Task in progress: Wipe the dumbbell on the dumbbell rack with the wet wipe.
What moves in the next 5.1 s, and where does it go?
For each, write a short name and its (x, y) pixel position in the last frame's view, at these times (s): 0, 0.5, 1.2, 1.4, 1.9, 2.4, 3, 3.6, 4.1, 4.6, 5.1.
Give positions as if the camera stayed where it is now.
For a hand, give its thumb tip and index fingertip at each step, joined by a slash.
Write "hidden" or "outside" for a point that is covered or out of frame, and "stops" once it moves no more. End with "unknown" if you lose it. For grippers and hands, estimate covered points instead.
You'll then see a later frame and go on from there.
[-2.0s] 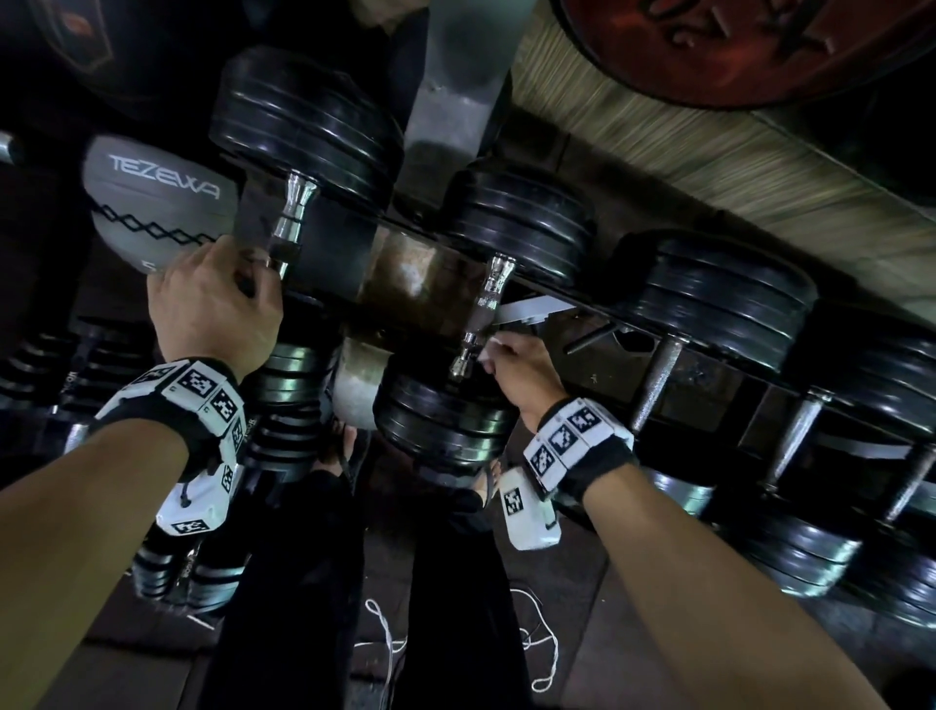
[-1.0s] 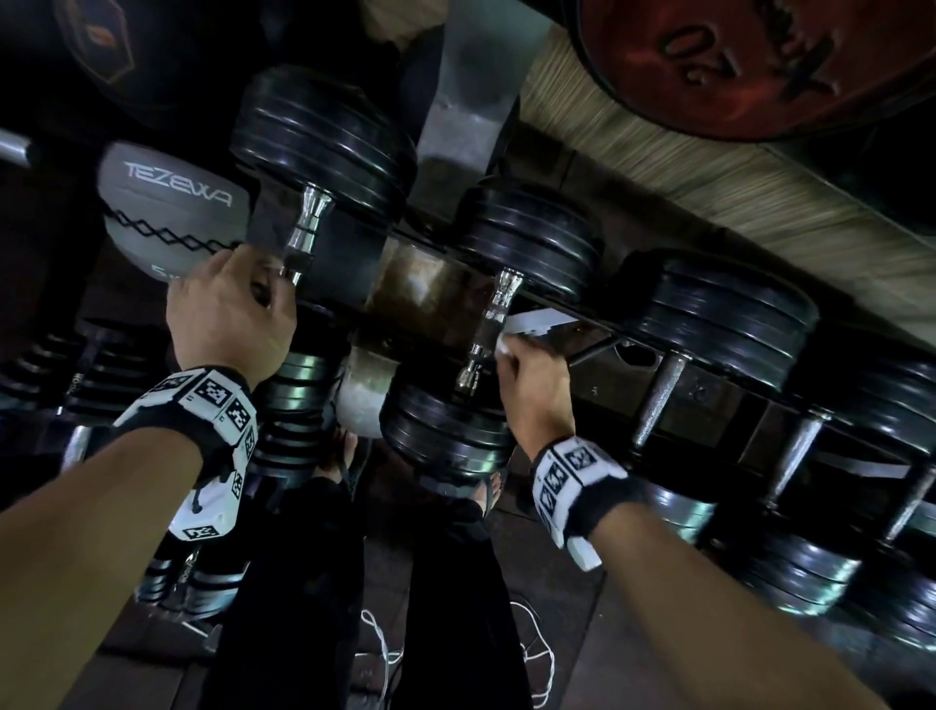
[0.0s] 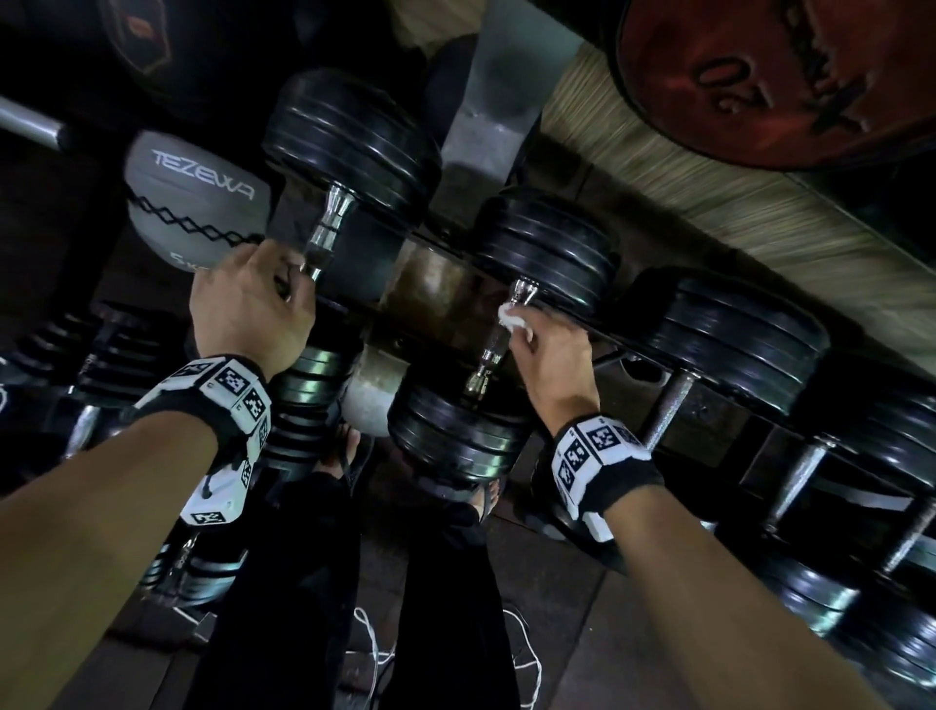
small white wet wipe: (510, 316) (506, 311) (551, 407) (545, 377) (479, 324) (473, 331) (467, 348) (492, 298) (494, 299) (460, 361) (475, 355)
left hand: (295, 269)/(297, 261) (297, 270)/(299, 260) (551, 409)/(553, 393) (531, 376)/(529, 362) (481, 326)/(478, 334) (472, 334)/(478, 339) (470, 354)/(471, 354) (485, 310)/(498, 305) (495, 308)/(505, 294) (459, 356)/(473, 350) (480, 363)/(496, 370)
right hand: (514, 335)/(503, 314) (506, 321)/(495, 310) (566, 412)/(561, 393) (619, 424)/(613, 413) (692, 433)/(677, 454) (695, 436)/(682, 454) (698, 442)/(682, 454) (694, 439)/(686, 461) (695, 441)/(684, 461) stops

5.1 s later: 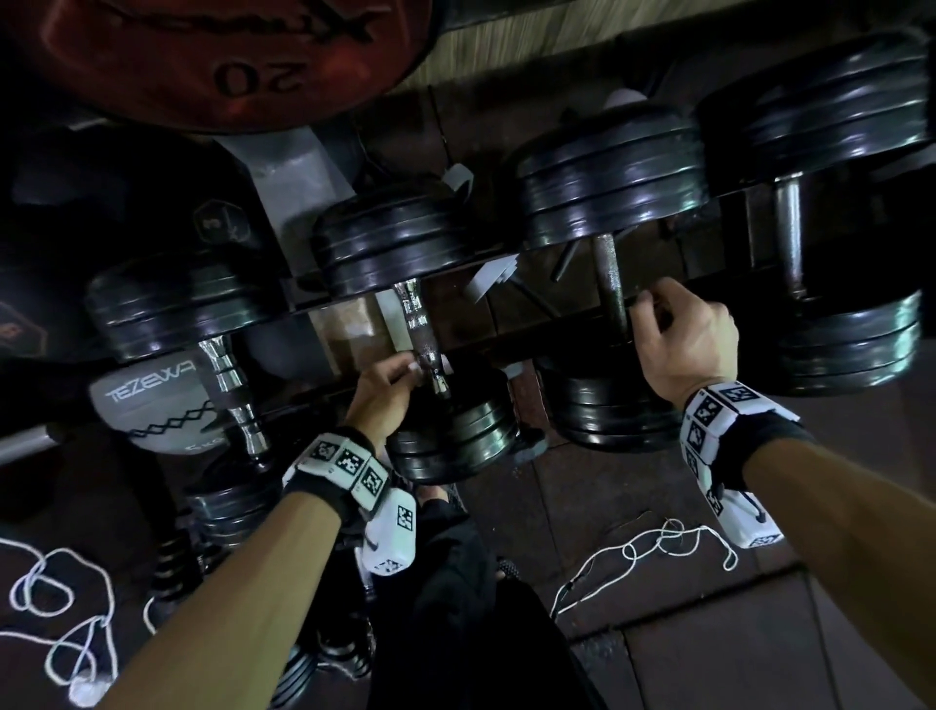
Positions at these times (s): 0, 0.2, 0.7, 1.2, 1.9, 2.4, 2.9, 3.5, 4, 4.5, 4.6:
small white wet wipe: (414, 367) (413, 379) (417, 377) (468, 380) (637, 333) (660, 315) (633, 317) (652, 326) (646, 327) (638, 327) (640, 317)
left hand: (426, 369)/(438, 367) (417, 373)/(426, 367) (421, 377)/(431, 376) (460, 379)/(475, 362) (621, 339)/(624, 318) (532, 359)/(544, 339) (479, 380)/(469, 387) (471, 381)/(464, 390) stops
right hand: (647, 294)/(653, 316) (647, 294)/(651, 317) (646, 295)/(651, 317) (630, 301)/(635, 314) (645, 311)/(623, 307) (666, 315)/(651, 308) (630, 327)/(630, 326) (664, 328)/(657, 327) (644, 337)/(640, 337) (646, 332)/(634, 333) (641, 325)/(636, 327)

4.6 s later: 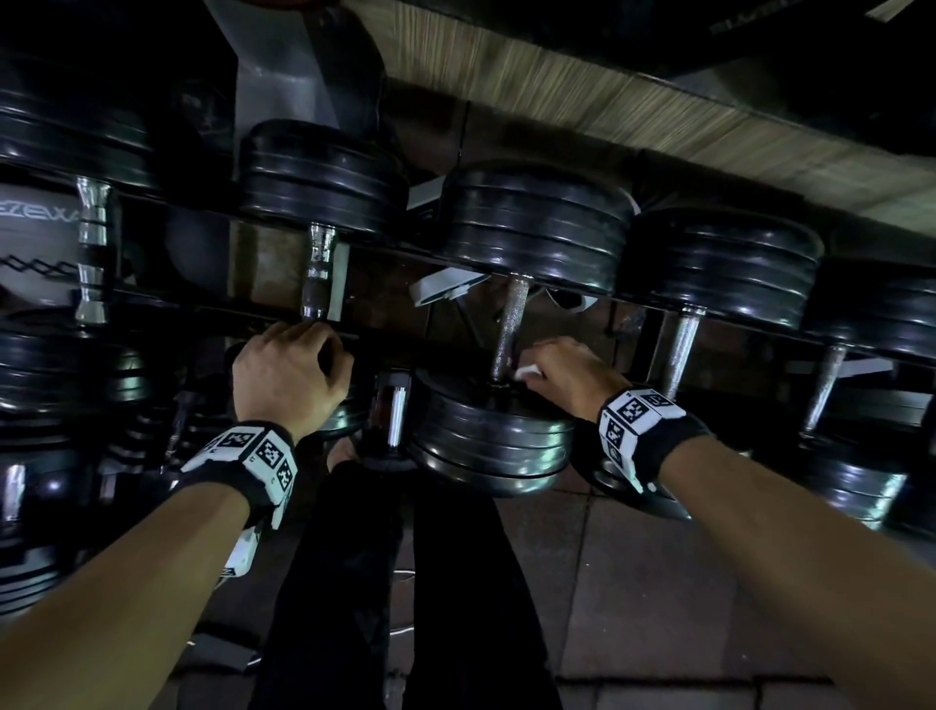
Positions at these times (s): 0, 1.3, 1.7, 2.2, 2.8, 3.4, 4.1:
small white wet wipe: (526, 372) (481, 362) (478, 371) (481, 370) (531, 366) (532, 378) (532, 364)
left hand: (334, 346)/(327, 357) (482, 372)/(487, 368) (481, 368)/(483, 367) (486, 372)/(487, 375) (528, 373)/(520, 353) (516, 362)/(517, 357) (522, 363)/(524, 349)
right hand: (523, 379)/(519, 379) (544, 379)/(530, 375) (546, 382)/(531, 375) (547, 384)/(529, 376) (530, 373)/(522, 372) (535, 377)/(534, 355) (536, 362)/(538, 352)

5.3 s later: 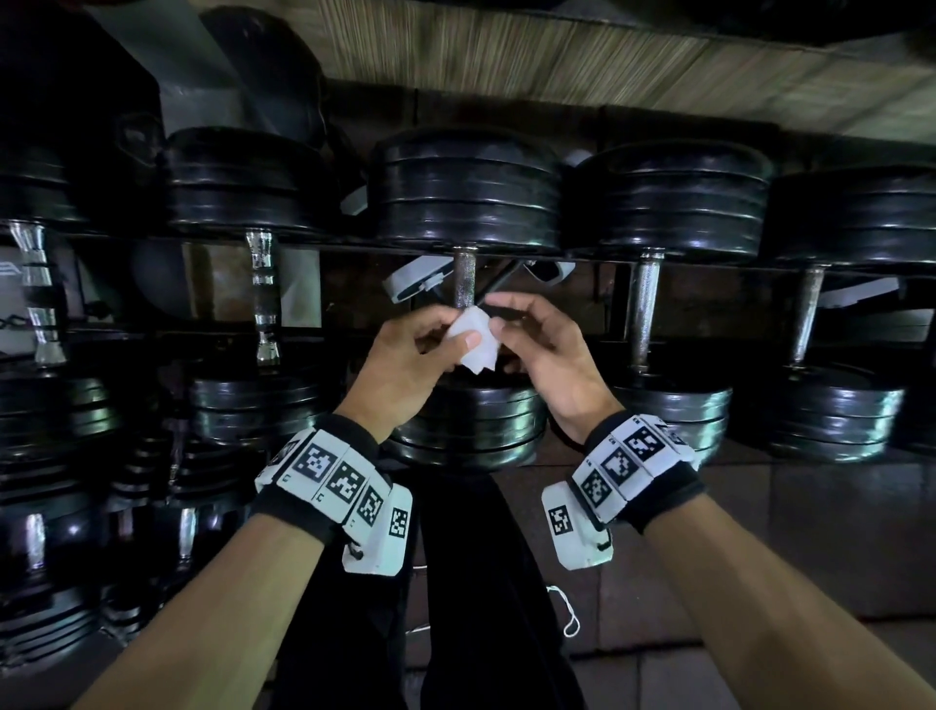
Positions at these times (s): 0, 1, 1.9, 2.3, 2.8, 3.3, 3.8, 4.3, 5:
small white wet wipe: (475, 338) (475, 344) (484, 271) (473, 263) (482, 267) (461, 265) (481, 262) (478, 262) (431, 273)
left hand: (475, 334)/(478, 326) (478, 346)/(457, 312) (409, 329)/(429, 320) (411, 328)/(431, 330) (409, 330)/(431, 328) (411, 329)/(433, 332) (412, 330)/(432, 331) (415, 327)/(435, 328) (438, 276)/(434, 272)
right hand: (492, 323)/(487, 303) (480, 342)/(471, 348) (487, 267)/(481, 281) (477, 276)/(471, 270) (485, 265)/(472, 273) (470, 276)/(460, 259) (481, 270)/(470, 283) (475, 273)/(469, 269) (479, 312)/(477, 314)

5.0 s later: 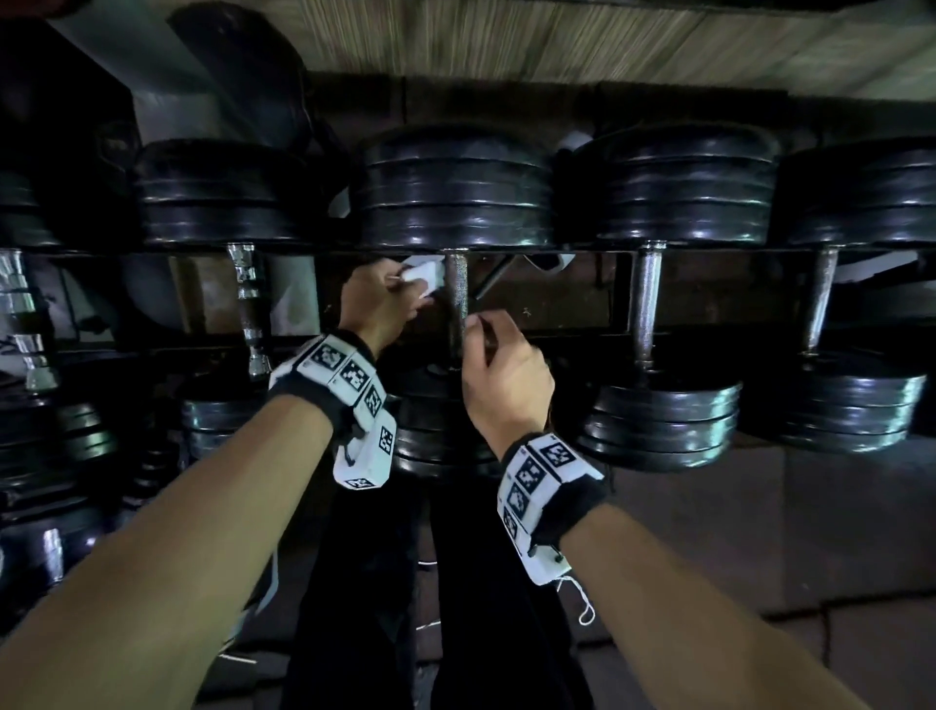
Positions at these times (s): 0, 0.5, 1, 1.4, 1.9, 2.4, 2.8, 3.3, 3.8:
small white wet wipe: (421, 277) (437, 265) (424, 273) (436, 269) (437, 279) (435, 268) (489, 294) (500, 285) (481, 271)
left hand: (429, 279)/(425, 275) (439, 268)/(442, 257) (417, 274)/(419, 270) (434, 264)/(439, 257) (417, 280)/(423, 275) (435, 259)/(441, 264) (478, 290)/(480, 289) (294, 329)/(296, 320) (286, 340)/(262, 319)
right hand: (472, 318)/(471, 318) (476, 325)/(470, 334) (476, 327)/(470, 338) (478, 330)/(471, 339) (484, 331)/(471, 343) (481, 332)/(474, 342) (494, 311)/(506, 288) (502, 286)/(494, 290) (479, 281)/(468, 290)

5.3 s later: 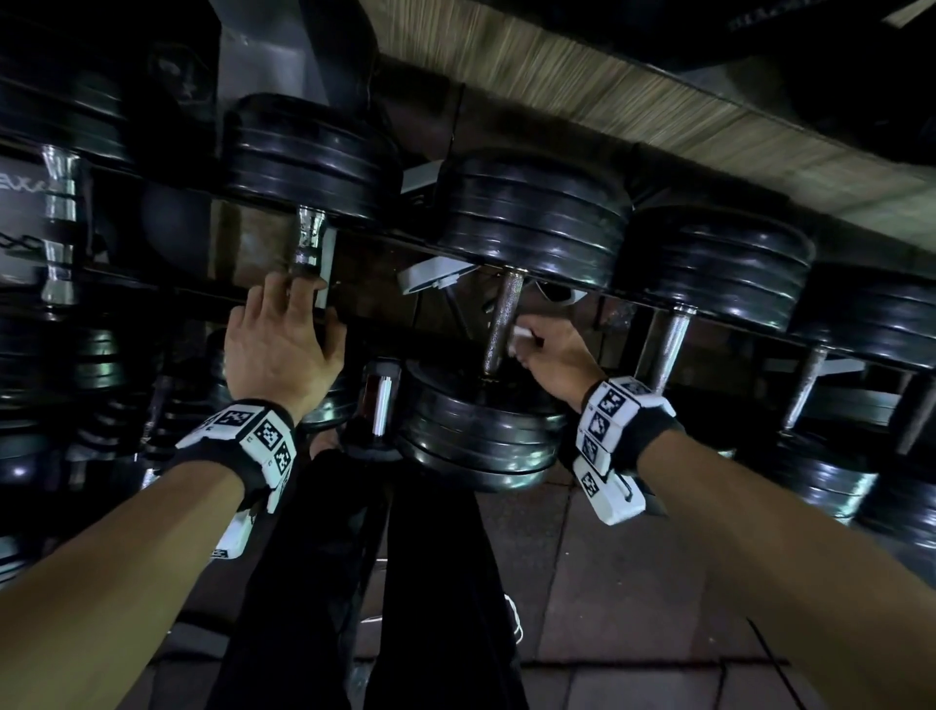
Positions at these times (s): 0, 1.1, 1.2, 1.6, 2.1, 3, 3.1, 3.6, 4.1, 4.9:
small white wet wipe: (519, 337) (530, 300) (520, 338) (532, 292) (535, 295) (495, 367) (499, 351) (493, 346) (504, 287) (465, 298)
left hand: (332, 315)/(314, 294) (330, 317)/(313, 294) (332, 318)/(314, 293) (331, 317)/(315, 294) (332, 317)/(315, 296) (330, 317)/(314, 295) (330, 318)/(314, 295) (329, 317)/(314, 297) (329, 319)/(315, 297) (466, 298)/(462, 282)
right hand: (520, 343)/(509, 349) (523, 314)/(511, 309) (518, 346)/(510, 355) (536, 297)/(517, 294) (541, 307)/(533, 287) (491, 373)/(475, 367) (499, 352)/(484, 341) (492, 352)/(476, 350) (520, 308)/(493, 290) (618, 365)/(614, 354)

